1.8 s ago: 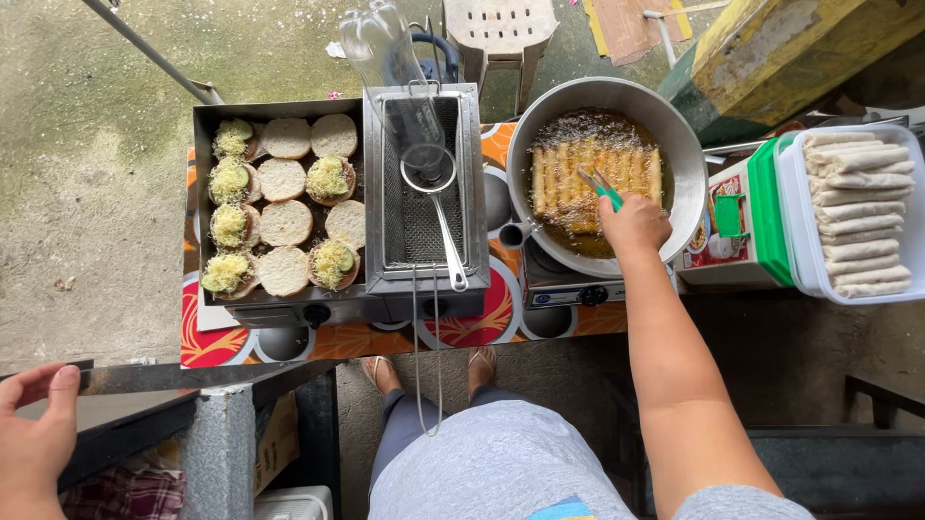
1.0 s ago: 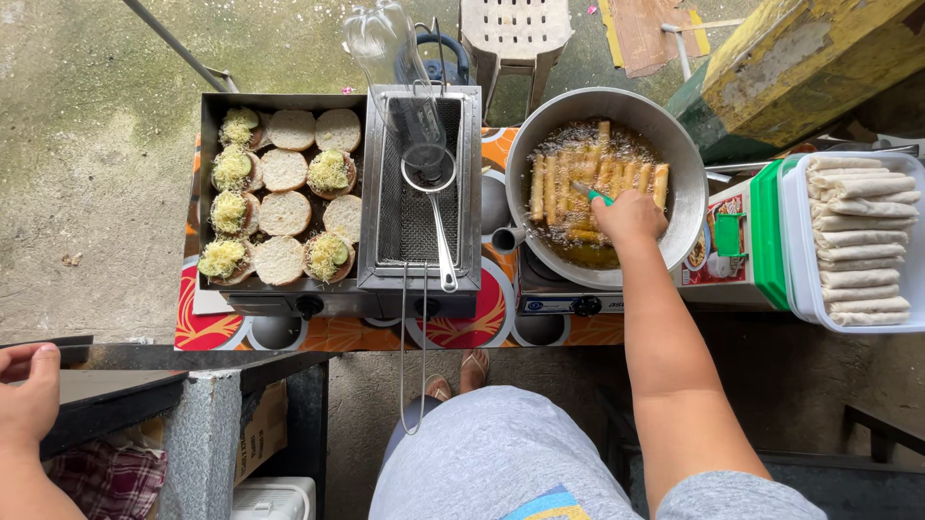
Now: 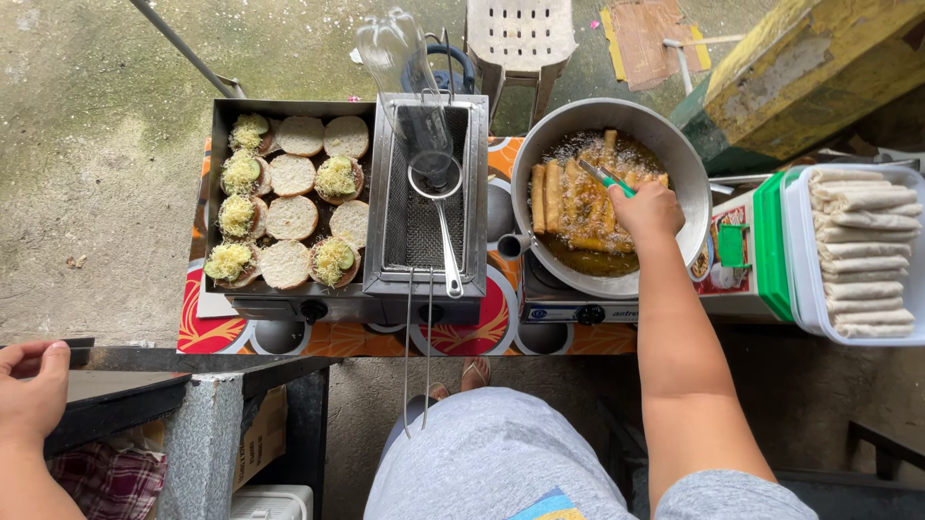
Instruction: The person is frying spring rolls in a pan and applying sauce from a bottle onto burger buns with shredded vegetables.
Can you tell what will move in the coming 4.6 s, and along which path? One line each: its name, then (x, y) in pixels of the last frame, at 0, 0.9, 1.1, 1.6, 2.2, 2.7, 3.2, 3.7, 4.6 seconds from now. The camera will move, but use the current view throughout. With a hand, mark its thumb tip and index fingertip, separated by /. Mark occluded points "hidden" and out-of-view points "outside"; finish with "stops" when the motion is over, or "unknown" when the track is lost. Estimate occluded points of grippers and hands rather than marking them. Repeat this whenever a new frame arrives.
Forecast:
green-handled metal tongs: (610, 181) (615, 188) (625, 189) (573, 193) (637, 205) (623, 210) (592, 203) (619, 172) (645, 189)
right hand: (612, 189)/(630, 197) (619, 197)/(639, 196) (628, 199)/(646, 201) (585, 203)/(604, 201) (643, 211)/(672, 217) (628, 217)/(653, 222) (602, 212)/(622, 215) (617, 176)/(634, 172) (654, 199)/(675, 197)

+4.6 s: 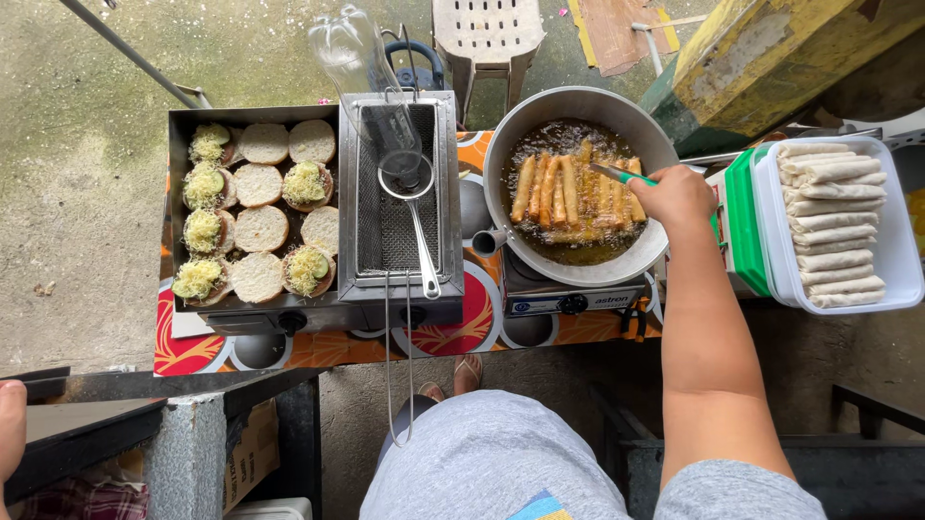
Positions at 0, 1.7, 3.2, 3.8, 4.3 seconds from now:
green-handled metal tongs: (623, 175) (652, 194) (645, 205) (645, 197) (655, 201)
golden fried spring roll: (636, 188) (628, 170) (618, 182) (618, 182) (638, 169)
left hand: (28, 368)/(37, 383) (33, 350)/(40, 374) (71, 372)/(62, 344) (75, 390)/(69, 356) (27, 353)/(36, 374)
right hand: (632, 185)/(652, 181) (658, 203)/(674, 202) (647, 213)/(662, 215) (648, 207)/(663, 208) (655, 209)/(668, 215)

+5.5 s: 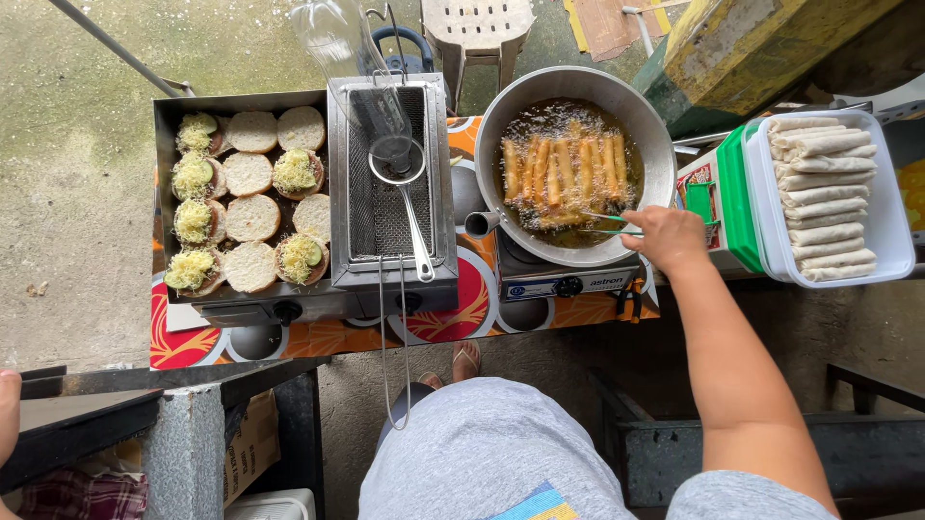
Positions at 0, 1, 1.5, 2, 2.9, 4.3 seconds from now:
green-handled metal tongs: (613, 224) (606, 197) (597, 197) (605, 159) (632, 179) (631, 192)
left hand: (22, 360)/(34, 374) (20, 358)/(27, 372) (20, 368)/(24, 376) (231, 351)/(213, 331) (439, 327)/(434, 312) (430, 324)/(426, 315)
right hand: (621, 242)/(627, 219) (618, 208)/(629, 206) (601, 205)/(609, 209) (613, 168)/(630, 168) (641, 194)/(647, 193) (634, 202)/(645, 198)

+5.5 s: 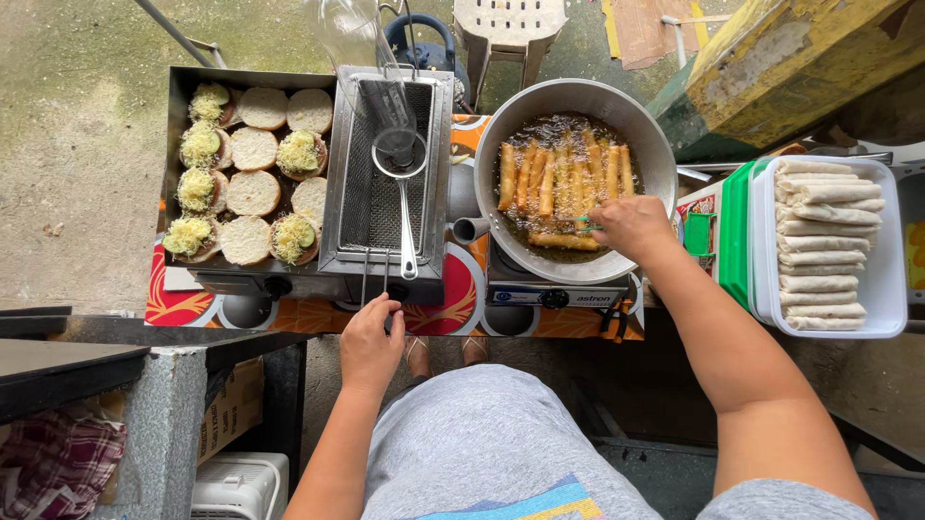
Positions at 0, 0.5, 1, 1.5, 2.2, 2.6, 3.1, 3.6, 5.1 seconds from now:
green-handled metal tongs: (581, 224) (585, 233) (585, 247) (588, 191) (609, 145) (581, 120) (592, 141) (577, 189) (626, 174)
golden fried spring roll: hidden hidden hidden (589, 158) (572, 137) (559, 114) (568, 139) (555, 134) (555, 134)
right hand: (595, 235)/(601, 222) (598, 244)/(602, 226) (589, 264)/(606, 254) (592, 200)/(609, 206) (615, 156)/(627, 153) (584, 133)/(605, 131) (591, 150)/(612, 141) (586, 198)/(604, 202) (631, 186)/(645, 189)

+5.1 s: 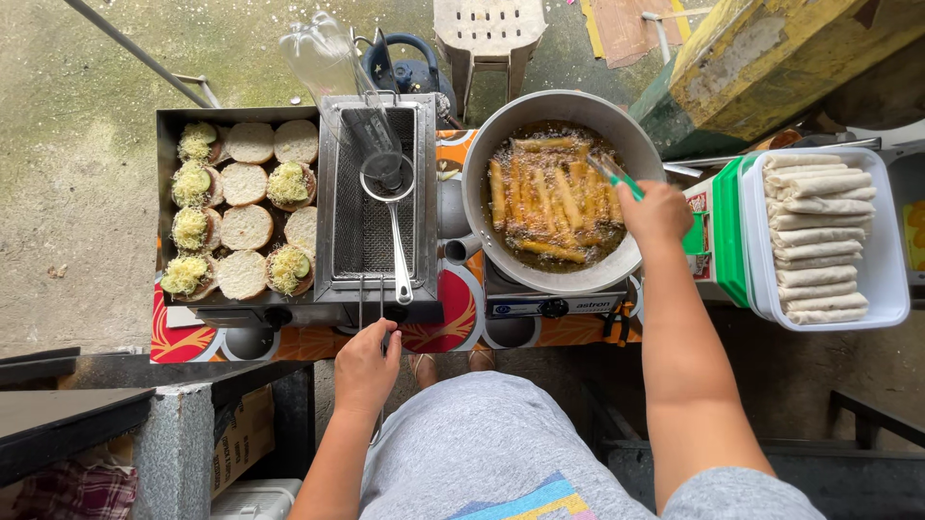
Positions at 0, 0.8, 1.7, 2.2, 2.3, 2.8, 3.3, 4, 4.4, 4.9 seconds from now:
green-handled metal tongs: (617, 178) (588, 222) (590, 231) (589, 230) (589, 229) (605, 229) (597, 231) (572, 226) (568, 239) (572, 230)
right hand: (623, 189)/(637, 191) (592, 231)/(605, 239) (588, 239)/(603, 244) (589, 239)/(600, 246) (591, 237)/(602, 241) (605, 239)/(618, 243) (596, 239)/(610, 241) (583, 235)/(592, 246) (569, 248)/(581, 257) (569, 238)/(585, 233)

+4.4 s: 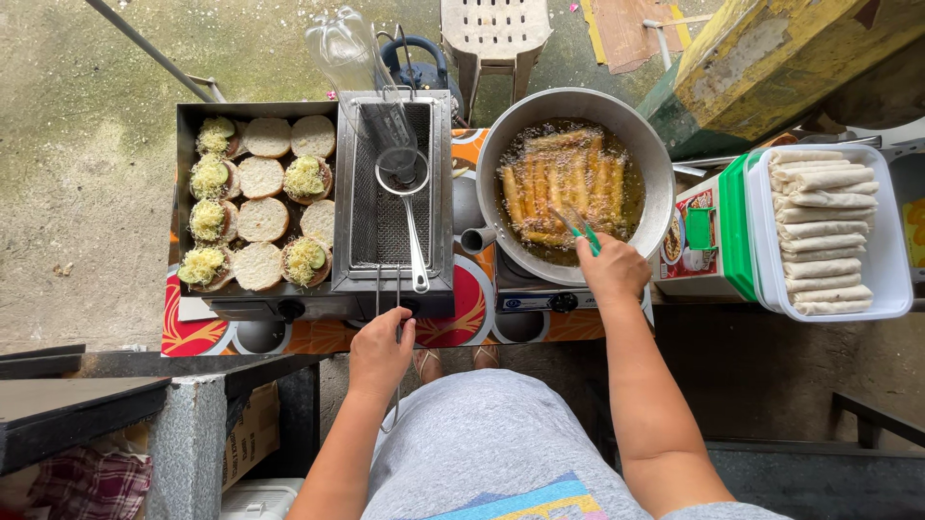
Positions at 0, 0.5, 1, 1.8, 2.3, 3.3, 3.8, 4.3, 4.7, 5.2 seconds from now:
green-handled metal tongs: (581, 230) (585, 221) (632, 220) (616, 150) (570, 197) (531, 223) (533, 222) (580, 215) (561, 218) (618, 179)
right hand: (582, 238)/(593, 247) (582, 228)/(598, 224) (632, 230)/(643, 231) (621, 155)/(634, 163) (578, 204)/(590, 213) (531, 231)/(554, 244) (539, 229)/(551, 238) (584, 225)/(598, 227) (564, 224)/(576, 233) (620, 199)/(627, 202)

